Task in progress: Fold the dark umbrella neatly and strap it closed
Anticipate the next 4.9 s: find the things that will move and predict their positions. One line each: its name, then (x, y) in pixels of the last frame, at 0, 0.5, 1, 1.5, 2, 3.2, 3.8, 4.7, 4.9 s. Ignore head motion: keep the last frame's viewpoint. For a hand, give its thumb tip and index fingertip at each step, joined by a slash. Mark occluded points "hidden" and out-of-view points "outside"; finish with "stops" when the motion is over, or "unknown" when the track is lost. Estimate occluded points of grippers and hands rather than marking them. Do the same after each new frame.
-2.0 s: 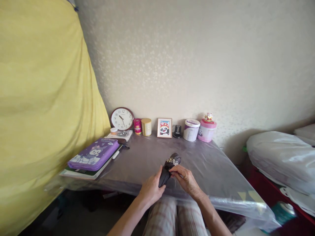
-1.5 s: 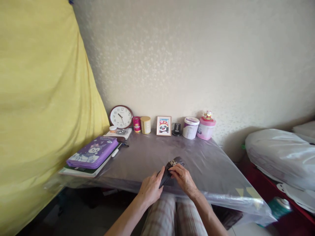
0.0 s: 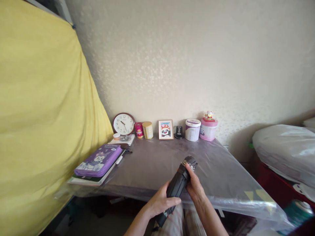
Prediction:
dark folding umbrella: (176, 186) (173, 183) (176, 187) (175, 186) (174, 183) (173, 181) (170, 180) (170, 181) (168, 179)
left hand: (178, 200)/(175, 181) (177, 193)/(176, 190) (178, 194)/(175, 188) (176, 195)/(172, 190) (176, 196)/(172, 188) (172, 206)/(167, 183) (172, 202)/(165, 182) (174, 198)/(168, 184) (170, 191)/(168, 188)
right hand: (186, 164)/(181, 167) (188, 164)/(180, 165) (184, 167)/(181, 168) (182, 168)/(181, 164) (181, 168)/(179, 166) (179, 170)/(179, 167) (178, 170)/(175, 166) (180, 169)/(178, 170) (186, 170)/(185, 171)

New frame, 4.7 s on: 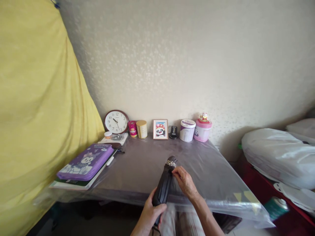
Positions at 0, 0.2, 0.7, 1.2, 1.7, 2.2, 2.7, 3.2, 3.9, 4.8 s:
dark folding umbrella: (164, 185) (162, 183) (161, 175) (157, 175) (161, 169) (171, 156) (172, 148) (168, 146) (166, 144) (167, 158)
left hand: (167, 204)/(161, 188) (163, 197)/(161, 193) (161, 188)/(159, 178) (149, 177)/(144, 186) (153, 166)/(149, 170) (161, 154)/(157, 153) (160, 141)/(157, 141) (150, 131)/(147, 137) (147, 135)/(145, 140) (153, 145)/(152, 146)
right hand: (174, 173)/(172, 174) (180, 173)/(179, 173) (186, 180)/(184, 180) (188, 182)/(185, 182) (187, 189)/(184, 190) (193, 191)/(190, 193) (193, 192)/(190, 193) (190, 188)/(188, 189) (192, 187)/(191, 188) (189, 183)/(187, 183)

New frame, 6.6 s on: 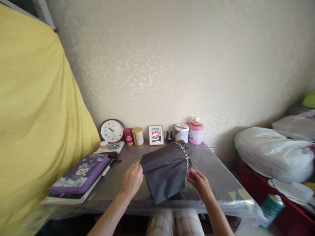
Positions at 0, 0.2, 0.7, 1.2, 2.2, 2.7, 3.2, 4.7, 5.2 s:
dark folding umbrella: (165, 171) (167, 177) (168, 176) (168, 180) (195, 184) (190, 191) (169, 182) (167, 183) (167, 182)
left hand: (138, 172)/(142, 169) (138, 173)/(142, 172) (137, 180)/(143, 177) (139, 181)/(146, 176) (164, 185)/(161, 179) (161, 191)/(160, 186) (151, 185)/(146, 184) (145, 189)/(145, 184) (152, 172)/(151, 178)
right hand: (192, 171)/(191, 171) (196, 167)/(190, 168) (194, 176)/(193, 164) (188, 165)/(187, 160) unknown

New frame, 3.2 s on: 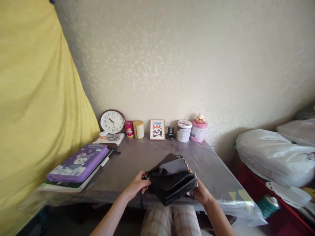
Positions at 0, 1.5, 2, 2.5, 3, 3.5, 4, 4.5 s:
dark folding umbrella: (171, 178) (168, 180) (169, 179) (170, 179) (167, 176) (161, 173) stops
left hand: (152, 180)/(147, 178) (145, 184)/(145, 178) (154, 168)/(153, 173) (154, 174)/(156, 176) (148, 161)/(145, 161) (144, 159)/(143, 164) (144, 164)/(145, 159) (150, 175)/(155, 172)
right hand: (188, 173)/(184, 176) (181, 156)/(180, 152) (179, 154)/(177, 147) (180, 158)/(180, 157) (169, 147)/(169, 145) (158, 165)/(154, 162) (163, 166)/(160, 163) (173, 188)/(169, 180)

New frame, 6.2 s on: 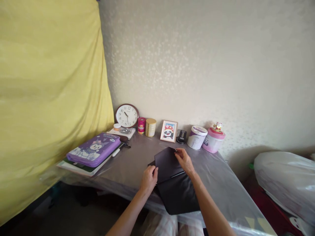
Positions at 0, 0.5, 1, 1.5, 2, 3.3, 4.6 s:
left hand: (157, 167)/(158, 173) (161, 174)/(163, 169) (161, 174)/(163, 171) (161, 175)/(163, 172) (166, 180)/(170, 174) (157, 166)/(157, 172) (163, 180)/(163, 174)
right hand: (176, 154)/(177, 150) (170, 163)/(169, 155) (180, 161)/(178, 160) (189, 207)/(183, 198) (189, 190)/(185, 189) (177, 162)/(178, 155) (185, 206)/(181, 196)

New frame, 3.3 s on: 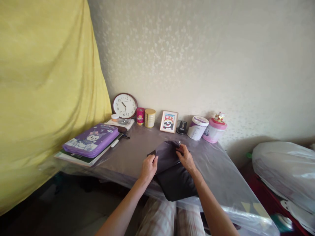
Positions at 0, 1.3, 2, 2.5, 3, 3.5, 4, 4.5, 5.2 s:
left hand: (157, 156)/(157, 162) (162, 170)/(162, 164) (157, 168)/(162, 164) (164, 170)/(166, 170) (161, 165)/(162, 170) (157, 159)/(156, 165) (155, 158)/(156, 159) (157, 162)/(158, 164) (155, 182)/(164, 172)
right hand: (177, 152)/(178, 145) (185, 194)/(181, 185) (189, 185)/(184, 183) (182, 165)/(179, 163) (189, 153)/(189, 155) (178, 151)/(179, 146) (170, 157)/(169, 154) (179, 161)/(176, 159) (185, 189)/(181, 190)

